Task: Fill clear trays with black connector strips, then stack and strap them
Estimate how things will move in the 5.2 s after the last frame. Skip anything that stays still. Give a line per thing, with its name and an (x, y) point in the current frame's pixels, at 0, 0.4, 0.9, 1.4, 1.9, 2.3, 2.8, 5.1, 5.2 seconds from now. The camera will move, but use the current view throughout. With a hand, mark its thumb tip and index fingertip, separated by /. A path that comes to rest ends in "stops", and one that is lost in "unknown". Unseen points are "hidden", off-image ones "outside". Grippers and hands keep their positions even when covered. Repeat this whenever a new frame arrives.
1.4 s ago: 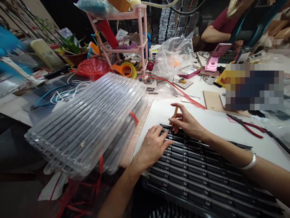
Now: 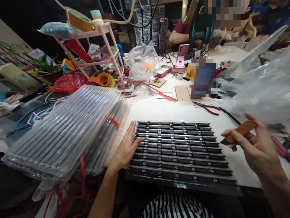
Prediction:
orange utility knife: (239, 132) (258, 146) (263, 149) (263, 150) (261, 151) (258, 150) (259, 149) (256, 141) (255, 141)
clear tray of black connector strips: (178, 151) (184, 150) (187, 150) (186, 151) (190, 153) (187, 155) (186, 148) stops
clear ribbed plastic tray lid: (67, 124) (67, 124) (67, 124) (67, 124) (67, 124) (67, 124) (67, 124) (67, 124) (88, 108)
left hand: (141, 137)/(136, 121) (164, 156)/(159, 133) (180, 160)/(172, 136) (202, 188)/(197, 154) (168, 177)/(162, 150) (148, 172)/(139, 147) (150, 165)/(141, 141) (99, 153)/(111, 145) (94, 144)/(113, 134)
right hand: (231, 130)/(244, 114) (248, 145)/(265, 131) (253, 149)/(269, 134) (254, 149)/(267, 134) (252, 148)/(265, 134) (250, 147)/(262, 134) (251, 147)/(264, 132) (258, 145)/(254, 137) (256, 145)/(252, 138)

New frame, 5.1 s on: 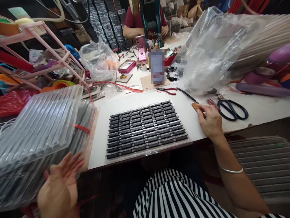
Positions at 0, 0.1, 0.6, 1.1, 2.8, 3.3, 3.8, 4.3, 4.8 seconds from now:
orange utility knife: (197, 108) (196, 108) (194, 111) (190, 115) stops
clear ribbed plastic tray lid: (40, 124) (38, 125) (107, 128) (149, 130) stops
clear tray of black connector strips: hidden hidden (1, 159) (1, 159) (1, 159) (1, 159) (1, 159) (1, 159) (7, 159)
clear ribbed plastic tray lid: hidden hidden (1, 156) (1, 156) (1, 156) (1, 156) (1, 156) (1, 156) (7, 156)
left hand: (53, 163)/(76, 152) (39, 156)/(73, 141) unknown
right hand: (198, 110)/(197, 106) (197, 111)/(196, 106) (196, 109)/(191, 101) (183, 120)/(181, 115) (177, 115)/(167, 112) unknown

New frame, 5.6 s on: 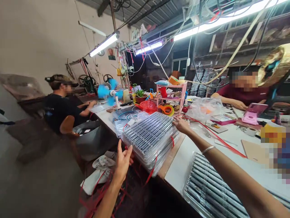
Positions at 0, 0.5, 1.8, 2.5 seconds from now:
clear tray of black connector strips: (150, 132) (148, 144) (261, 217) (285, 208)
clear ribbed plastic tray lid: (150, 131) (148, 142) (260, 213) (284, 204)
left hand: (134, 147)/(124, 140) (122, 148)/(124, 140) (202, 175)/(203, 163) (195, 157)/(193, 153)
right hand: (172, 121)/(173, 118) (178, 135)/(177, 137) outside outside

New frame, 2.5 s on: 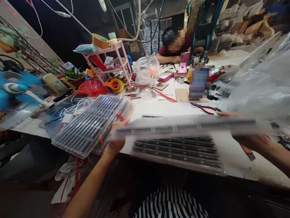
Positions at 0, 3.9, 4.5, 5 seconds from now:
clear tray of black connector strips: (186, 128) (165, 135) (170, 136) (175, 135)
clear ribbed plastic tray lid: hidden outside (221, 113) (177, 133)
left hand: (126, 128)/(128, 124) (139, 124)/(138, 121) (138, 124)/(139, 122) (136, 127)/(139, 123)
right hand: (227, 122)/(218, 118) outside (281, 142)/(285, 125) (210, 127)/(209, 118)

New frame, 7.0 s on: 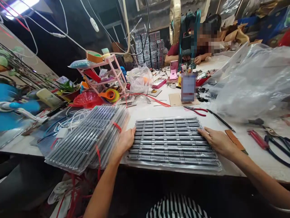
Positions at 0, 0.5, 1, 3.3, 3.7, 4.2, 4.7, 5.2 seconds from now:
clear ribbed plastic tray lid: (170, 139) (171, 142) (109, 120) (104, 121) stops
left hand: (137, 126)/(137, 128) (131, 137)/(133, 132) (108, 138)/(101, 132) (138, 162)/(122, 139) (139, 163)/(130, 142) (143, 165)/(134, 141) (143, 163)/(134, 141) unknown
right hand: (199, 130)/(200, 133) (212, 143)/(207, 133) (221, 135)/(215, 126) (214, 155)/(215, 146) (215, 155)/(214, 146) (215, 155)/(214, 145) (216, 154)/(212, 144) (219, 151)/(214, 140)

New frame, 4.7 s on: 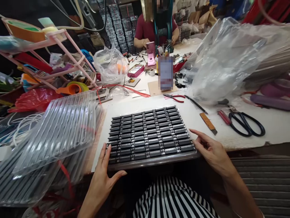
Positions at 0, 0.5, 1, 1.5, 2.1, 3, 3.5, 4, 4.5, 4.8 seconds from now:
clear tray of black connector strips: (149, 136) (149, 135) (149, 134) (150, 135) (150, 135) (148, 142) (148, 142) (148, 142) (149, 138) (147, 141)
clear ribbed plastic tray lid: (61, 129) (61, 129) (61, 129) (61, 129) (61, 129) (52, 127) (157, 147) (151, 143) (149, 134) (145, 137)
right hand: (193, 140)/(189, 130) (195, 137)/(190, 127) (196, 136)/(192, 127) (196, 136)/(192, 127) (194, 138)/(192, 129) (200, 139)/(199, 129) (188, 124)/(187, 112) (187, 125)/(185, 118) (180, 116)/(178, 110) (182, 125)/(183, 116)

